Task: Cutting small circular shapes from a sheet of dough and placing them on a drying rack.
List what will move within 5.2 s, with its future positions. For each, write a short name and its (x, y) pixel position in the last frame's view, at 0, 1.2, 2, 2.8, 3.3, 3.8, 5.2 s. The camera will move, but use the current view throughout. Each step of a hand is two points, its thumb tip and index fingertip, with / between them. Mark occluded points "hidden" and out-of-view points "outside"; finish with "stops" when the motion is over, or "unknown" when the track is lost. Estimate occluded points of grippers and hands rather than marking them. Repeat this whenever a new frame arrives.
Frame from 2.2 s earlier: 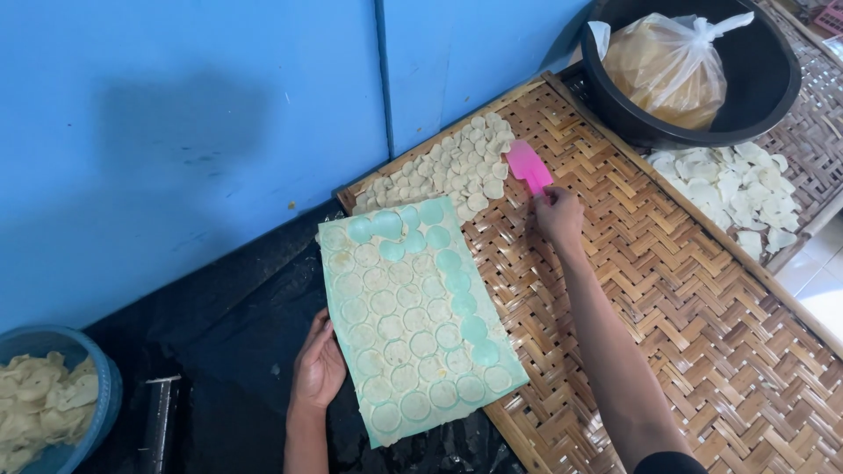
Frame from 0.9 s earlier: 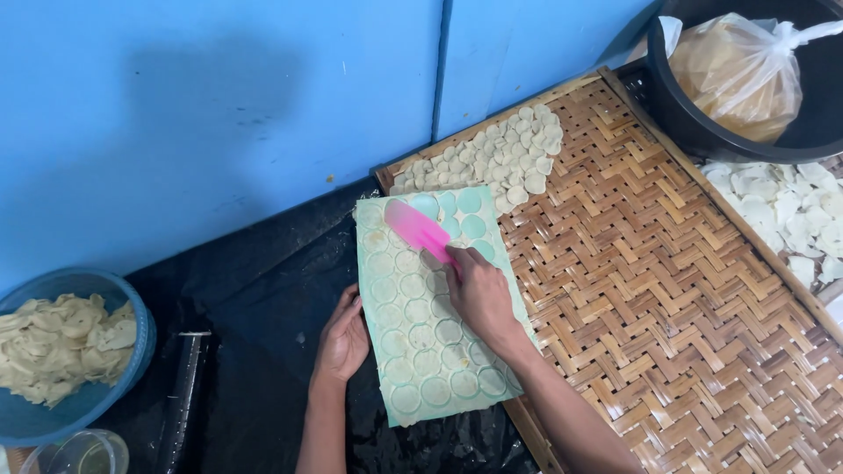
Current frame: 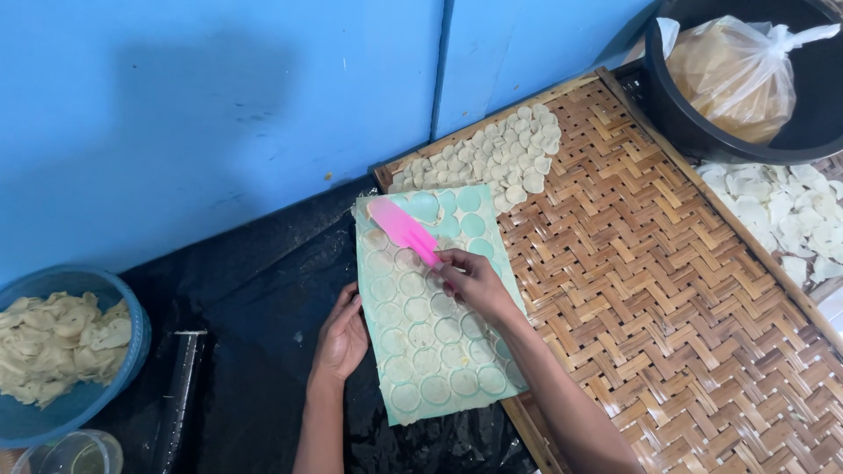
pink plastic spatula: (406, 230) (585, 175) (482, 262) (479, 267) (476, 266) (465, 270) (525, 218)
round dough piece: (373, 209) (554, 150) hidden hidden hidden hidden hidden
round dough piece: (433, 256) (433, 256) (433, 256) (433, 256) (433, 256) (431, 256) (542, 177)
right hand: (438, 267)/(430, 261) (593, 206)/(600, 200) (510, 295)/(513, 279) (504, 300)/(507, 289) (504, 297)/(506, 283) (498, 300)/(495, 292) (551, 260)/(551, 245)

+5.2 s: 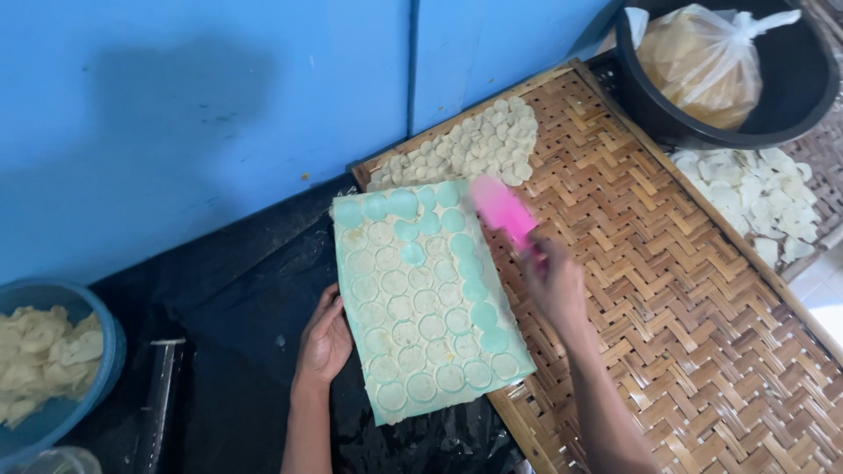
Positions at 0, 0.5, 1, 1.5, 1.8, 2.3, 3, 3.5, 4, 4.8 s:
pink plastic spatula: (506, 213) (416, 270) (408, 267) (405, 268) (401, 269) (474, 228) (541, 197) (445, 259) (403, 250) (390, 251)
round dough piece: (361, 262) (361, 262) (361, 262) (361, 262) (365, 261) (440, 206) (519, 172) hidden hidden hidden
right hand: (533, 253)/(532, 239) (447, 304)/(448, 288) (439, 297)/(439, 282) (441, 297)/(439, 282) (436, 297)/(433, 281) (500, 270)/(495, 260) (555, 238)/(561, 218) (476, 296)/(475, 279) (430, 282)/(432, 266) (424, 283)/(420, 273)

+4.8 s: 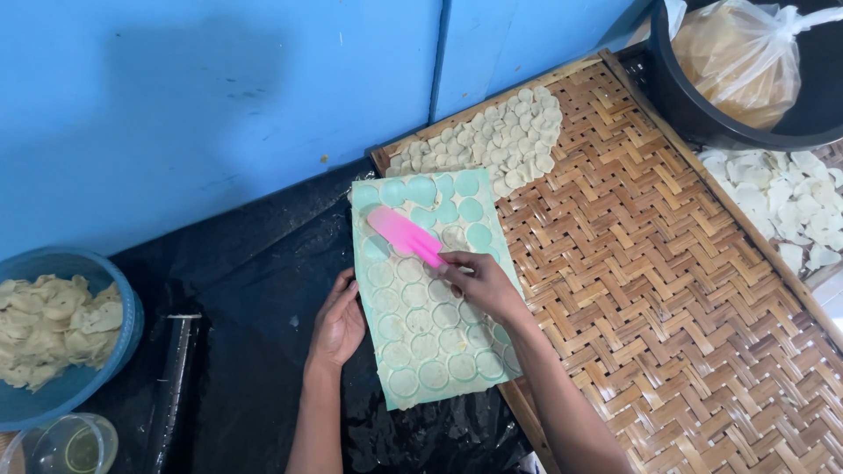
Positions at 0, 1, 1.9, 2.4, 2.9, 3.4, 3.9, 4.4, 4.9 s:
pink plastic spatula: (407, 237) (410, 239) (585, 167) (507, 225) (456, 252) (459, 248) (456, 253) (448, 256) (458, 249)
round dough piece: (370, 220) (369, 220) (559, 146) hidden hidden hidden hidden hidden hidden
round dough piece: (404, 245) (404, 245) (404, 245) (404, 245) (404, 245) (404, 245) (404, 245) (404, 245) (420, 227)
right hand: (441, 271)/(436, 262) (442, 272)/(433, 264) (595, 202)/(600, 192) (537, 259)/(538, 248) (486, 285)/(487, 270) (485, 286)/(487, 269) (482, 285)/(484, 271) (478, 286)/(478, 272) (493, 290)/(482, 281)

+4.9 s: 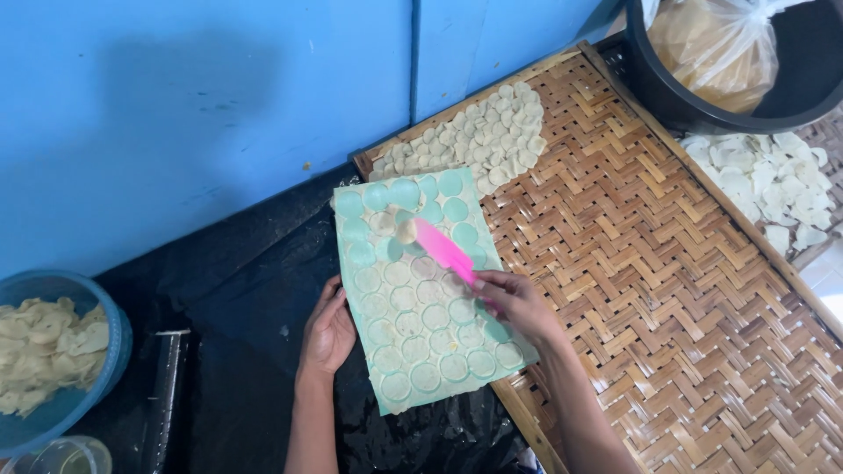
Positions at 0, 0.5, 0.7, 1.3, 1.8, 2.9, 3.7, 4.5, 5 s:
pink plastic spatula: (445, 250) (569, 173) (567, 152) (574, 149) (460, 253) (426, 243) (426, 227) (434, 227) (445, 225)
round dough piece: (406, 230) (544, 142) (544, 125) (540, 131) stops
crumpled dough scrap: hidden hidden hidden hidden hidden (392, 214) (410, 200) stops
right hand: (481, 289)/(471, 281) (576, 209)/(570, 206) (577, 182)/(567, 185) (587, 191)/(591, 179) (492, 288)/(493, 274) (460, 277)/(459, 263) (457, 261)/(456, 247) (462, 263)/(465, 251) (470, 262)/(476, 249)

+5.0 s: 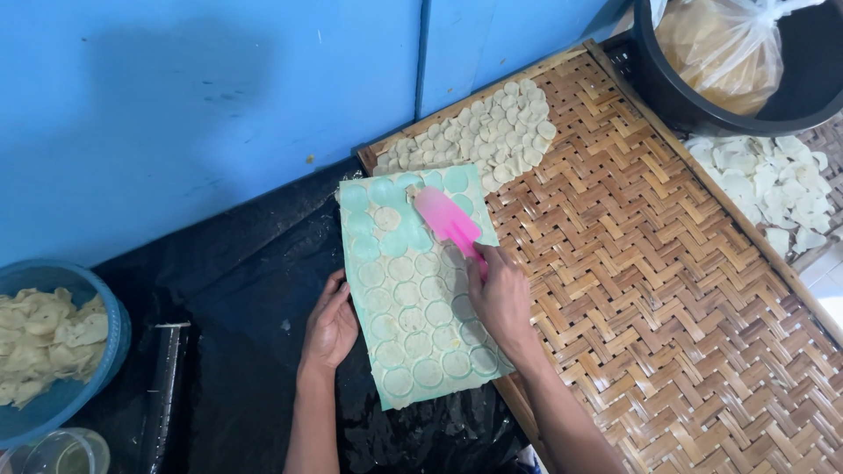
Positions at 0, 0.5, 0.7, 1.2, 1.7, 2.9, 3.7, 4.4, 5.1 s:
pink plastic spatula: (450, 222) (433, 230) (428, 231) (430, 233) (455, 229) (428, 211) (405, 243) (411, 231) (440, 215)
round dough piece: (387, 220) (387, 220) (387, 220) (394, 212) (410, 225) stops
right hand: (475, 261)/(480, 248) (462, 261)/(463, 248) (456, 261)/(457, 249) (460, 267)/(452, 264) (481, 265)/(484, 250) (453, 251)/(457, 235) (440, 271)/(441, 258) (436, 263)/(438, 249) (465, 262)/(464, 243)

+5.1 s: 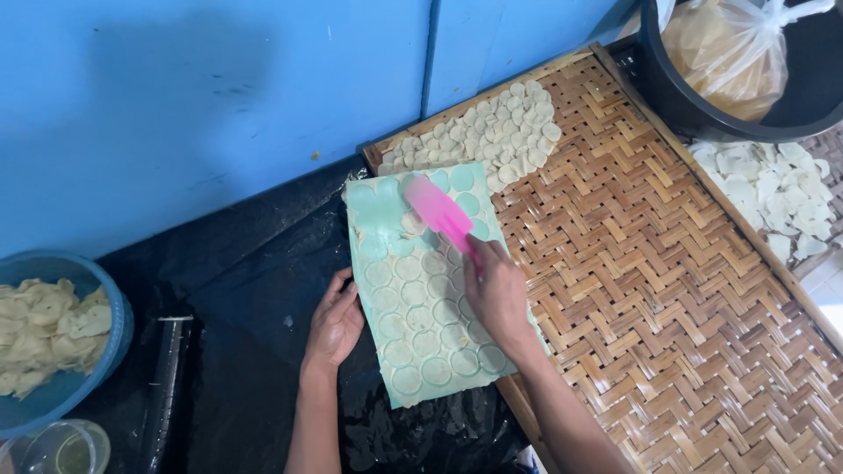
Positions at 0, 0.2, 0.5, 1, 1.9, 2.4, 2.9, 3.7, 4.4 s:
pink plastic spatula: (443, 213) (443, 239) (438, 257) (459, 215) (456, 234) (473, 217) (577, 115) (588, 78) (506, 254)
round dough piece: (412, 224) (412, 224) (412, 224) (412, 224) (412, 224) (441, 194) (557, 89) (550, 79) (550, 79)
right hand: (467, 260)/(466, 241) (477, 275)/(476, 257) (475, 287)/(472, 271) (487, 253)/(490, 240) (480, 264)/(484, 252) (501, 259)/(493, 252) (583, 145)/(582, 146) (596, 114)/(603, 99) (537, 286)/(539, 266)

